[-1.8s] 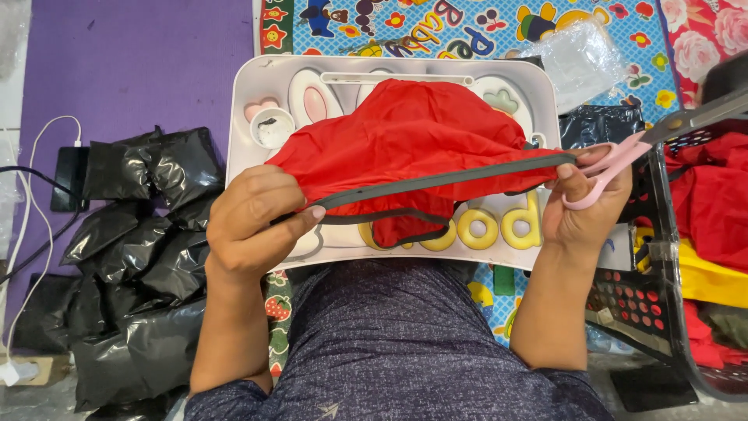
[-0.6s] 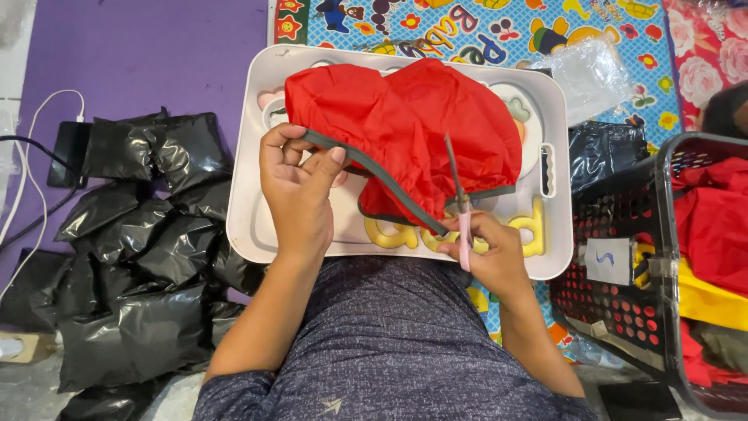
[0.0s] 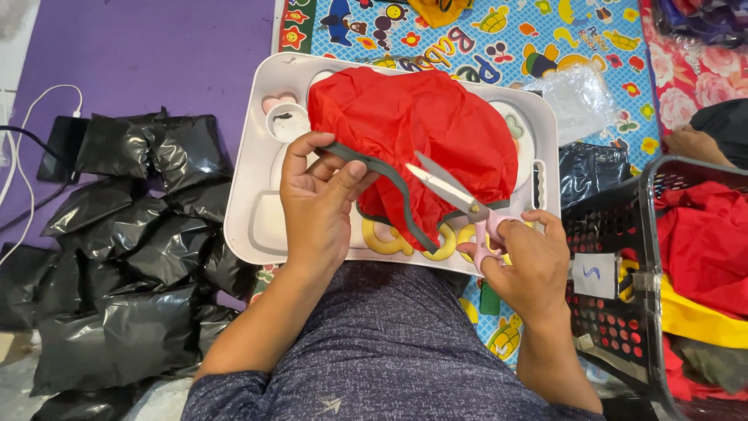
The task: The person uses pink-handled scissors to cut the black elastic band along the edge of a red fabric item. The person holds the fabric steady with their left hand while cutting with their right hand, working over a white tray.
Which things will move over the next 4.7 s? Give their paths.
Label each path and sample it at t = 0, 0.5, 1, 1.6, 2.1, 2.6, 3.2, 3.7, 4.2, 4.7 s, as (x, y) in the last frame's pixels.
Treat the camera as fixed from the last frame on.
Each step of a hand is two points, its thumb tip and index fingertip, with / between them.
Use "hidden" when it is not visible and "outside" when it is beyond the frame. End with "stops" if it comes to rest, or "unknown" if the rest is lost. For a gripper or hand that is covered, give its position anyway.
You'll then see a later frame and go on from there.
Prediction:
left hand: (359, 160)/(328, 137) (361, 167)/(346, 148) (362, 169)/(348, 151) (365, 173)/(349, 156) (368, 172)/(344, 152) (371, 174)/(353, 154) (367, 177)/(351, 157) (365, 174)/(342, 153) stops
right hand: (464, 236)/(494, 238) (476, 230)/(495, 235) (492, 224)/(499, 232) (491, 225)/(496, 232) (466, 243)/(495, 247) (487, 233)/(505, 239) (490, 224)/(505, 228) (471, 241)/(501, 245) (478, 238)/(502, 248) (489, 234)/(496, 242)

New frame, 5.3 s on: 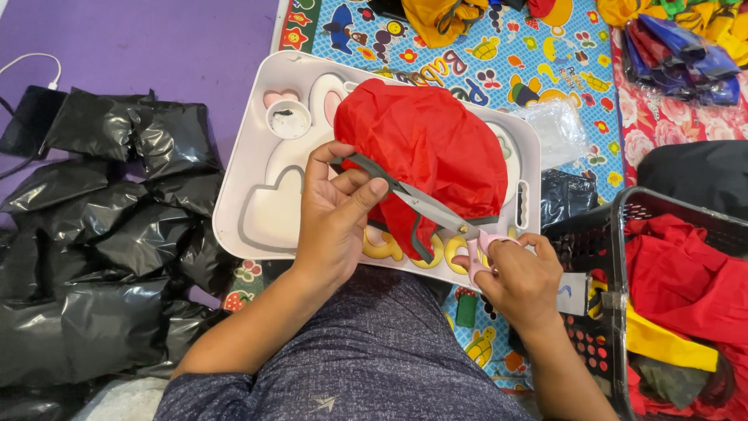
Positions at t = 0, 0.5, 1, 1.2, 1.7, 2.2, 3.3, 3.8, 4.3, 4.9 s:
pink-handled scissors: (463, 228) (466, 226) (474, 226) (466, 223) (467, 218) (468, 213) (469, 221) (490, 217) (466, 212) (466, 210)
right hand: (461, 251)/(492, 261) (478, 238)/(494, 248) (460, 245)/(491, 256) (463, 239)/(493, 250) (479, 230)/(499, 242) (472, 231)/(495, 241) (482, 233)/(500, 242) (462, 241)/(500, 247) (483, 227)/(496, 230) (475, 229)/(498, 231)

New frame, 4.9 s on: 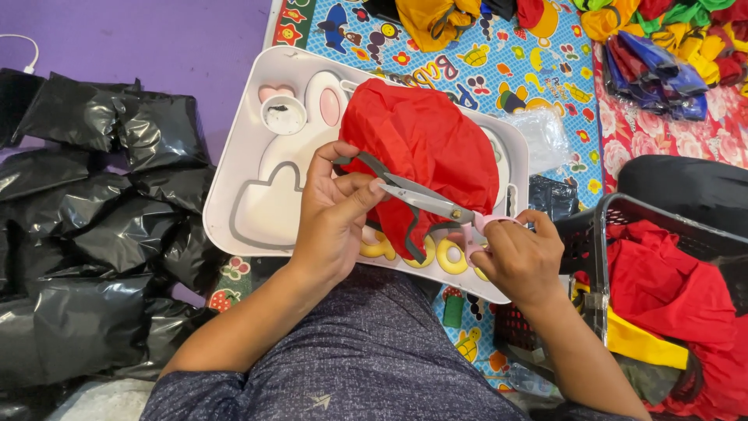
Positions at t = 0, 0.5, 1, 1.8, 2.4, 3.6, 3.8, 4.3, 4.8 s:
pink-handled scissors: (456, 213) (485, 211) (453, 227) (460, 225) (435, 236) (452, 235) (456, 220) (462, 219) (462, 217)
left hand: (379, 181)/(352, 151) (371, 174)/(362, 164) (377, 181)/(368, 165) (379, 181)/(372, 162) (377, 183)/(368, 166) (389, 184)/(385, 159) stops
right hand: (464, 231)/(486, 233) (462, 231)/(492, 243) (450, 250)/(480, 262) (474, 246)/(487, 248) (431, 258)/(455, 288) (427, 262)/(462, 272) (438, 244)/(477, 258) (451, 244)/(485, 254) (461, 242)/(489, 251)

